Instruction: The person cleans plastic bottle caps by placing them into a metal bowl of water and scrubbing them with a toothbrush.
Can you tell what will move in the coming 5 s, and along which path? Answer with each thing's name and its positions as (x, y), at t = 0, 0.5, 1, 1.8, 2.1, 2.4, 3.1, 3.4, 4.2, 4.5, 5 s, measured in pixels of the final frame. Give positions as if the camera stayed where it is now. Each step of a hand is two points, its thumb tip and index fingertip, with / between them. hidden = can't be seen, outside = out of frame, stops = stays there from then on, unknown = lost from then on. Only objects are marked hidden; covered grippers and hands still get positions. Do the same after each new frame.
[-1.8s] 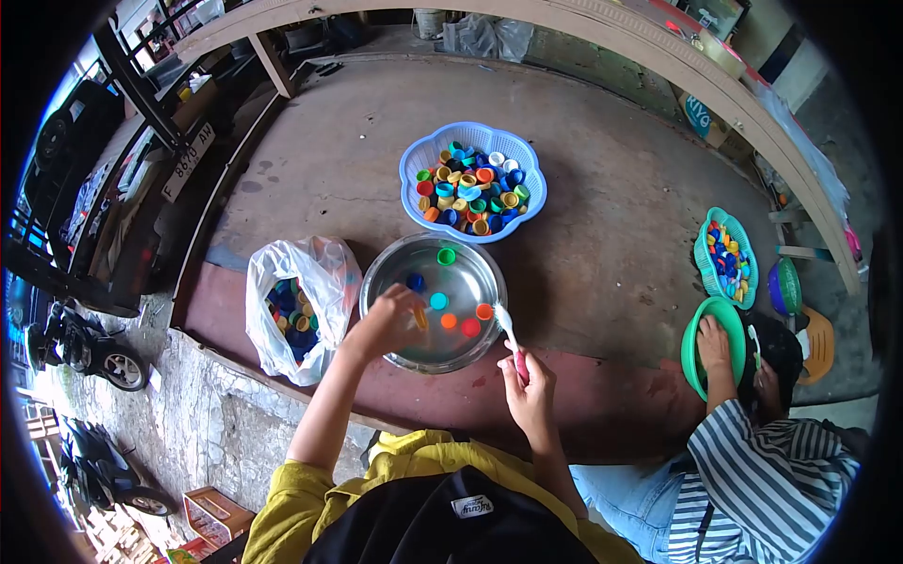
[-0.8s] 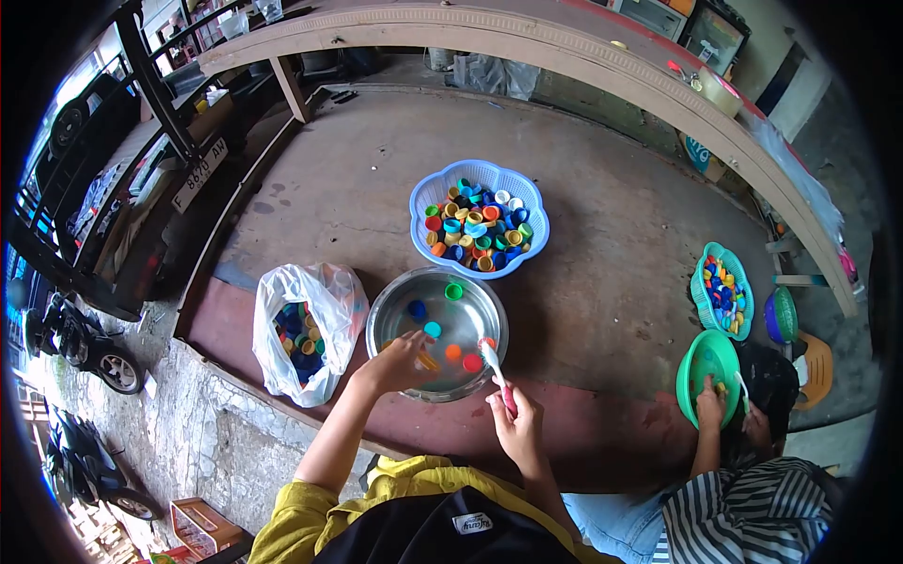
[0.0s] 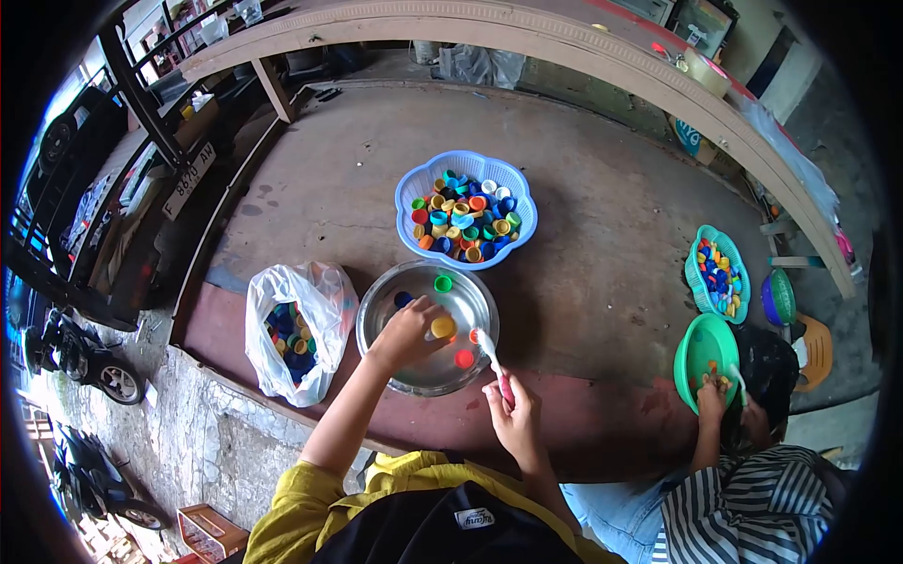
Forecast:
pink and white toothbrush: (498, 369) (485, 356) (478, 338) (472, 342) (464, 352) (450, 353) (479, 351) (473, 363) (467, 341) (442, 358) (452, 356)
large yellow bottle cap: (443, 327) (441, 326) (436, 335) (437, 335) (429, 319) (434, 327) (430, 337) (434, 335) (421, 338) (427, 334) (430, 317)
left hand: (446, 341)/(449, 318) (439, 344)/(433, 282) (437, 353)/(408, 298) (441, 350)/(409, 288) (435, 335)/(396, 278) (437, 344)/(401, 285) (438, 353)/(398, 298) (435, 349)/(431, 320) (402, 318)/(432, 343) (408, 315)/(440, 337) (420, 317)/(437, 313)
right hand: (490, 387)/(494, 368) (489, 372)/(491, 344) (485, 358)/(479, 328) (487, 368)/(477, 336) (480, 377)/(470, 348) (472, 374)/(460, 343) (486, 374)/(481, 346) (474, 376)/(468, 348) (475, 361)/(467, 332) (462, 372)/(452, 346) (459, 376)/(453, 346)

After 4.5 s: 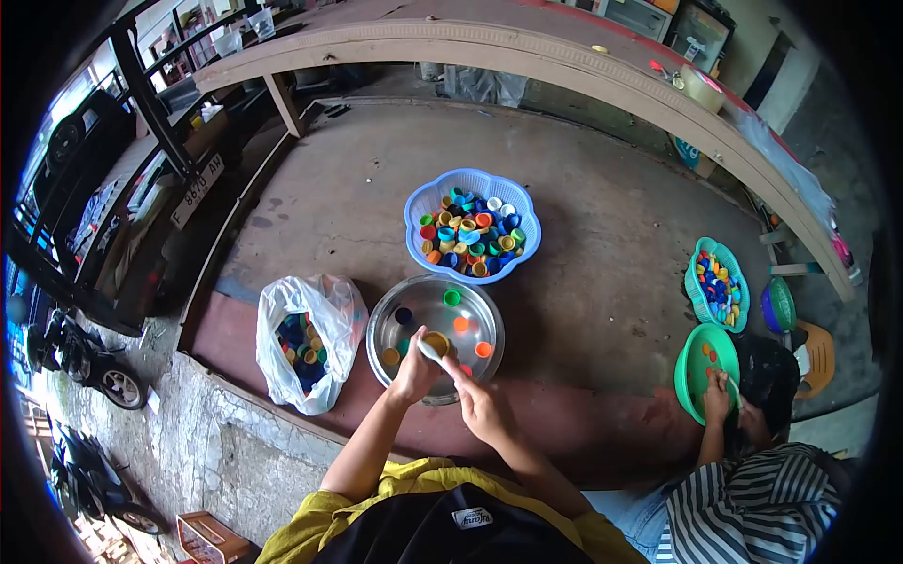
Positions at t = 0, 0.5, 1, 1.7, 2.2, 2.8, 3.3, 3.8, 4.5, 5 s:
pink and white toothbrush: (450, 367) (460, 365) (460, 368) (458, 364) (460, 361) (502, 356) (439, 350) (451, 347) (484, 354) (500, 347)
large yellow bottle cap: (436, 344) (439, 328) (439, 339) (432, 342) (432, 343) (432, 344) (421, 331) (420, 332) (430, 351) (440, 372)
left hand: (418, 326)/(448, 347) (430, 327)/(446, 324) (447, 358)/(432, 326) (423, 344)/(442, 336) (411, 332)/(446, 344) (416, 327)/(452, 346) (402, 319)/(438, 330) (398, 319)/(433, 328) (426, 358)/(430, 343) (447, 391)/(439, 353)
right hand: (470, 380)/(460, 355) (467, 384)/(461, 356) (471, 387)/(463, 359) (470, 384)/(461, 359) (472, 378)/(460, 349) (511, 377)/(505, 346) (454, 381)/(440, 346) (447, 373)/(445, 338) (489, 370)/(485, 340) (498, 364)/(497, 340)

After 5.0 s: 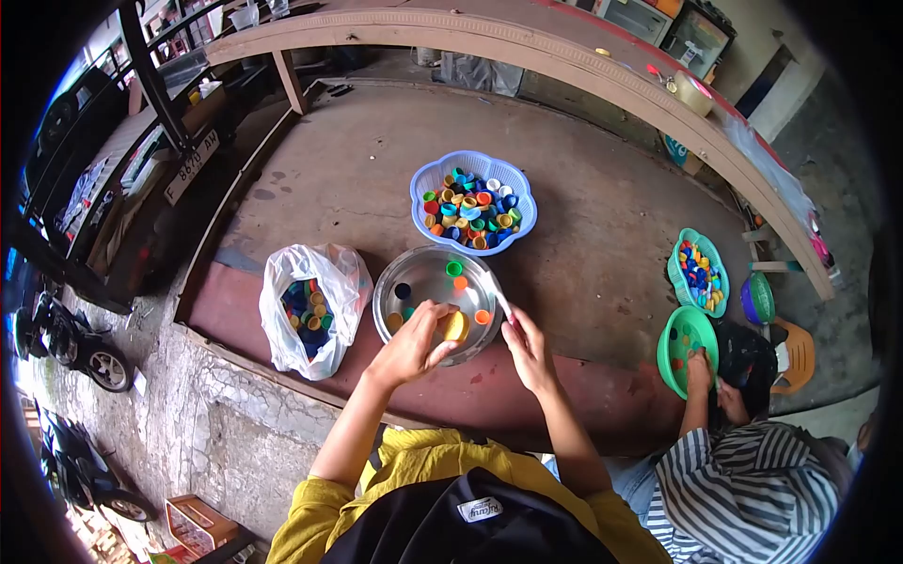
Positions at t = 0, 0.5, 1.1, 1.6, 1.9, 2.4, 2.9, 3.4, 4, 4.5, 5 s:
pink and white toothbrush: (505, 307) (493, 310) (490, 309) (501, 310) (491, 314) (487, 304) (475, 355) (501, 346) (520, 364) (513, 350) (521, 334)
large yellow bottle cap: (453, 327) (462, 310) (457, 319) (443, 308) (434, 302) (445, 305) (439, 277) (474, 210) stops
red-orange bottle cap: (483, 317) (483, 317) (483, 317) (483, 317) (483, 317) (483, 317) (483, 317) (483, 317) (483, 317) (469, 310) (466, 263)
left hand: (460, 344)/(452, 310) (446, 329)/(456, 316) (450, 332)/(449, 325) (432, 317)/(438, 310) (423, 308)/(439, 298) (432, 311)/(442, 305) (428, 279)/(433, 276) (459, 297)/(463, 279) (473, 324)/(478, 308) (470, 325)/(471, 308) (463, 278)/(462, 248)
right hand: (504, 322)/(502, 302) (482, 315)/(475, 315) (498, 331)/(487, 304) (507, 332)/(504, 301) (500, 342)/(494, 311) (494, 333)/(482, 302) (479, 373)/(481, 347) (502, 366)/(509, 344) (519, 380)/(524, 360) (515, 365)/(514, 350) (522, 350)/(523, 329)

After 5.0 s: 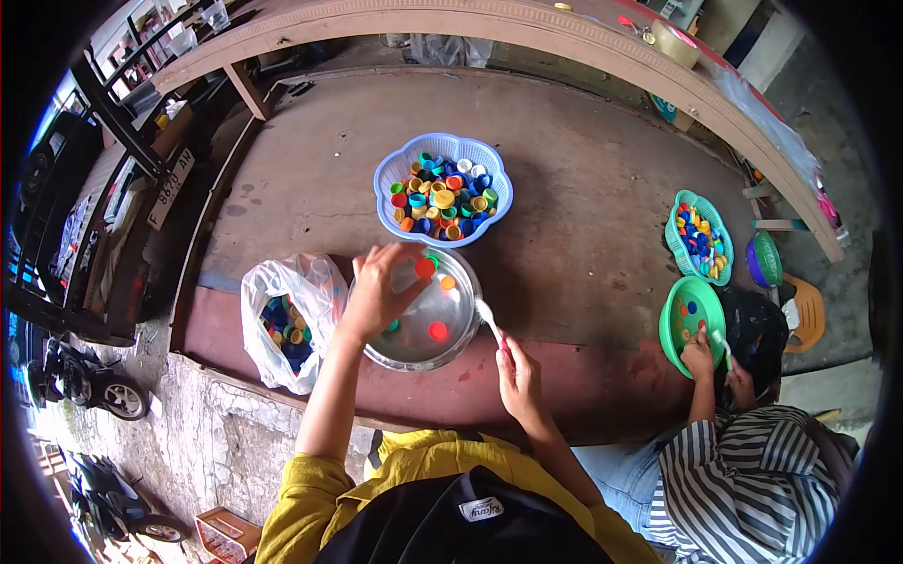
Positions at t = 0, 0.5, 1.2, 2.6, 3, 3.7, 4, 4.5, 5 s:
pink and white toothbrush: (498, 334) (498, 337) (466, 327) (450, 339) (462, 323) (458, 321) (463, 312) (459, 317) (460, 320)
red-orange bottle cap: (425, 268) (425, 294) (433, 313) (422, 316) (419, 321) (419, 306) (416, 307) (411, 313) (411, 318)
left hand: (424, 283)/(420, 252) (429, 304)/(428, 269) (436, 322)/(416, 283) (429, 329)/(398, 295) (427, 332)/(398, 296) (418, 315)/(414, 286) (421, 317)/(398, 281) (420, 323)/(390, 277) (418, 328)/(390, 276)
right hand: (500, 351)/(500, 328) (500, 353)/(499, 332) (479, 346)/(470, 320) (473, 358)/(453, 332) (474, 348)/(459, 319) (471, 344)/(460, 318) (470, 331)/(462, 305) (462, 340)/(458, 309) (468, 345)/(461, 316)

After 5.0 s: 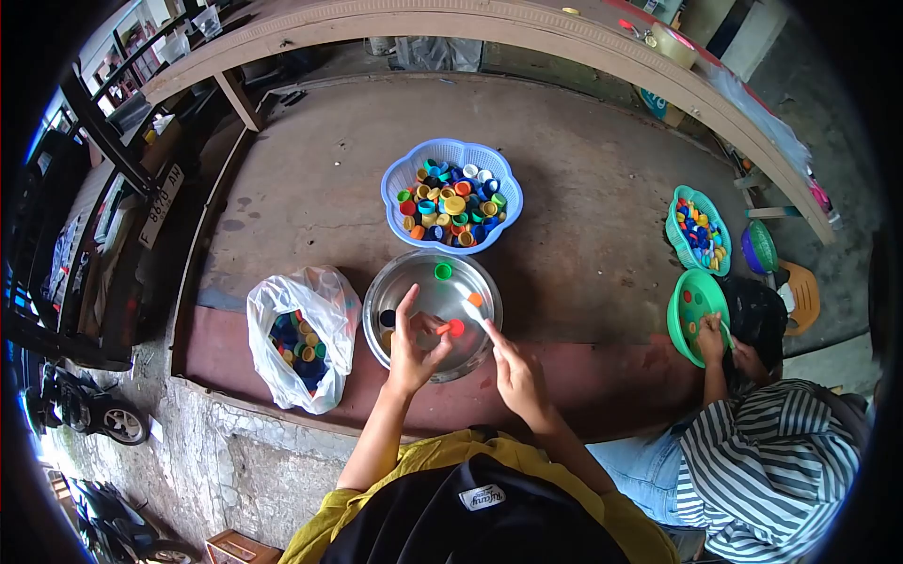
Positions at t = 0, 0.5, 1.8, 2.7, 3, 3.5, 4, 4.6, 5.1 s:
pink and white toothbrush: (488, 327) (488, 328) (482, 333) (484, 334) (493, 326) (472, 323) (470, 322) (498, 309) (484, 328)
red-orange bottle cap: (443, 329) (446, 331) (449, 332) (445, 331) (445, 331) (460, 339) (453, 326) (443, 323) (436, 324)
left hand: (445, 338)/(414, 287) (451, 339)/(411, 285) (449, 341)/(405, 281) (448, 341)/(388, 289) (447, 339)/(391, 287) (461, 347)/(414, 287) (444, 334)/(449, 322) (434, 326)/(443, 318) (426, 318)/(443, 322)
right hand: (497, 351)/(489, 323) (495, 353)/(482, 327) (498, 358)/(481, 332) (495, 357)/(485, 328) (502, 350)/(491, 321) (468, 339)/(469, 335) (459, 337)/(460, 332) (501, 337)/(502, 304) (488, 354)/(484, 318)

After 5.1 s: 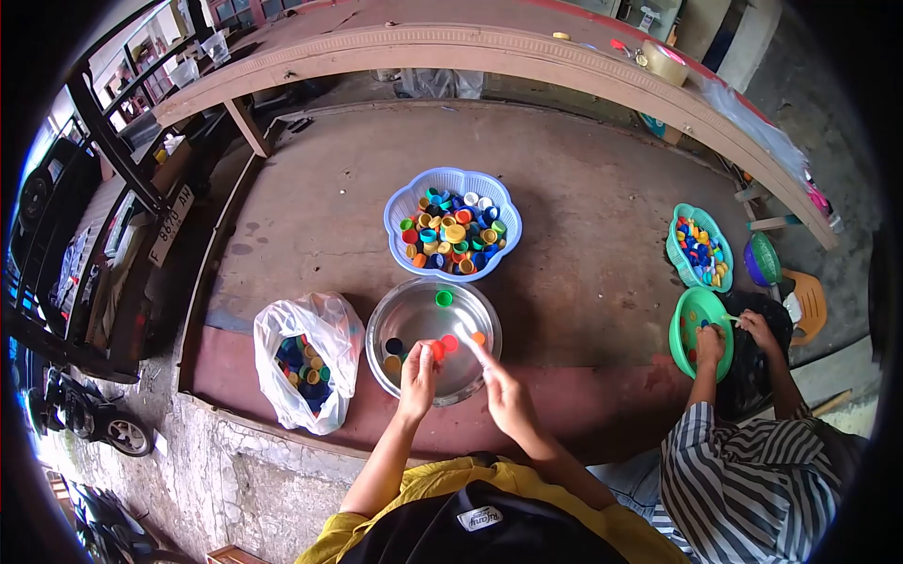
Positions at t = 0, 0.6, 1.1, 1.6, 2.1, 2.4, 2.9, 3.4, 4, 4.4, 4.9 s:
pink and white toothbrush: (481, 354) (488, 353) (468, 371) (496, 365) (500, 378) (508, 374) (510, 372) (506, 366) (517, 366) (525, 368) (517, 364)
red-orange bottle cap: (435, 350) (442, 344) (441, 363) (427, 357) (417, 233) hidden hidden hidden hidden hidden hidden
orange bottle cap: (478, 340) (478, 340) (478, 340) (478, 340) (478, 340) (478, 340) (478, 340) (459, 319) (455, 322) (454, 329) (463, 340)
left hand: (425, 344)/(442, 348) (423, 337)/(451, 343) (427, 345)/(455, 359) (418, 342)/(433, 363) (422, 234)/(413, 230) (453, 336)/(458, 317) (473, 353)/(472, 336) (463, 329)/(459, 312) (460, 341)/(461, 318) (463, 345)/(458, 324) (463, 354)/(463, 338)
right hand: (486, 379)/(481, 344) (492, 371)/(485, 339) (480, 392)/(472, 362) (506, 387)/(495, 358) (510, 397)/(499, 368) (514, 395)/(510, 368) (516, 393)/(510, 366) (510, 388)/(507, 359) (521, 386)/(520, 359) (527, 391)/(527, 362) (521, 384)/(518, 357)

